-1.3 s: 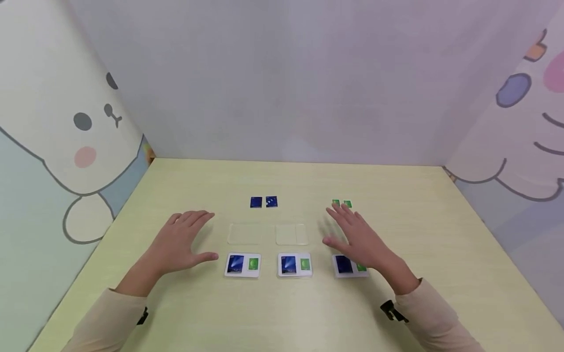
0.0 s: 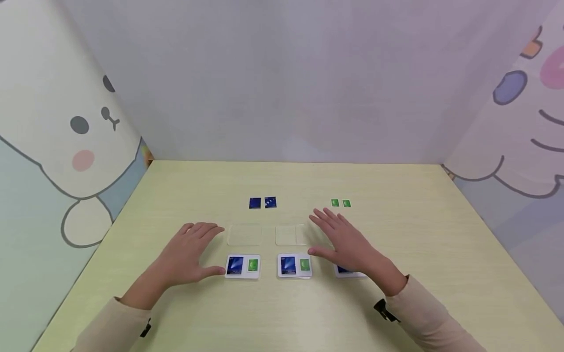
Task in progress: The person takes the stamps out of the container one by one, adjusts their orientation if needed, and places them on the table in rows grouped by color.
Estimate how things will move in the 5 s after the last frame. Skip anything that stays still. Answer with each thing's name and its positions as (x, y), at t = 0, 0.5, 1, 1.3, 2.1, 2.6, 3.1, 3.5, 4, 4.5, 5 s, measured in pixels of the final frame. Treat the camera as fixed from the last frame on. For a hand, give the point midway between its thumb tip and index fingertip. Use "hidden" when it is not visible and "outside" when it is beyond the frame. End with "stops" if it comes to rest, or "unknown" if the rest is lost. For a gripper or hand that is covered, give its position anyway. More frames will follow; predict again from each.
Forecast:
left hand: (222, 253) (226, 260) (227, 267) (227, 268) stops
right hand: (310, 236) (304, 241) (299, 244) unknown

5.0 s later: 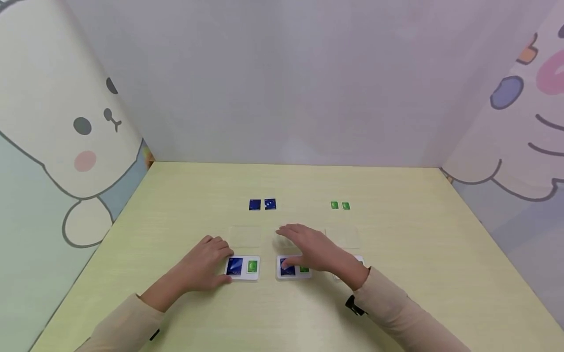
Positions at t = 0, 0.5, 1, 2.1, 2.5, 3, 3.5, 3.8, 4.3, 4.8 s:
right hand: (279, 252) (272, 249) (264, 252) (252, 255) (250, 257) (247, 257) (244, 260) (243, 261) (240, 264) (239, 265)

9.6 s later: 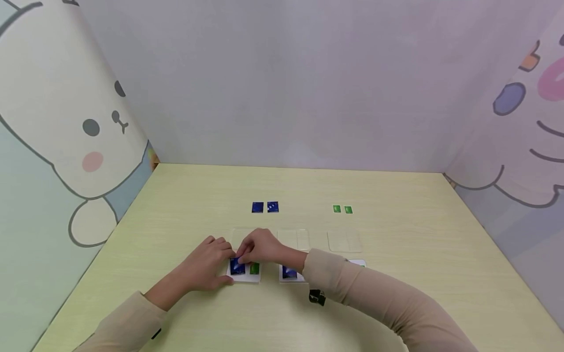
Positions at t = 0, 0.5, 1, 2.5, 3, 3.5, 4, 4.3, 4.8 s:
dark blue square stamp with a light streak: (238, 266) (240, 265) (245, 260) (247, 240) (246, 236) (243, 231) (242, 227) (244, 224) (245, 218)
right hand: (236, 264) (239, 262) (243, 256) (247, 237) (246, 232) (242, 227) (242, 222) (244, 220) (245, 214)

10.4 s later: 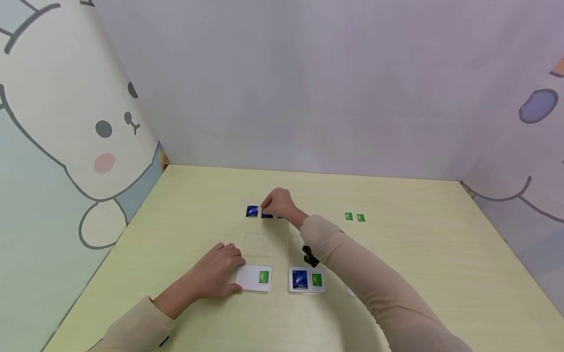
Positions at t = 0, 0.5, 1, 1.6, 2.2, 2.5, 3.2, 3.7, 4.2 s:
right hand: (261, 211) (265, 216) (267, 222) (270, 228) (272, 236) (274, 240) (274, 249) (275, 254) (275, 257)

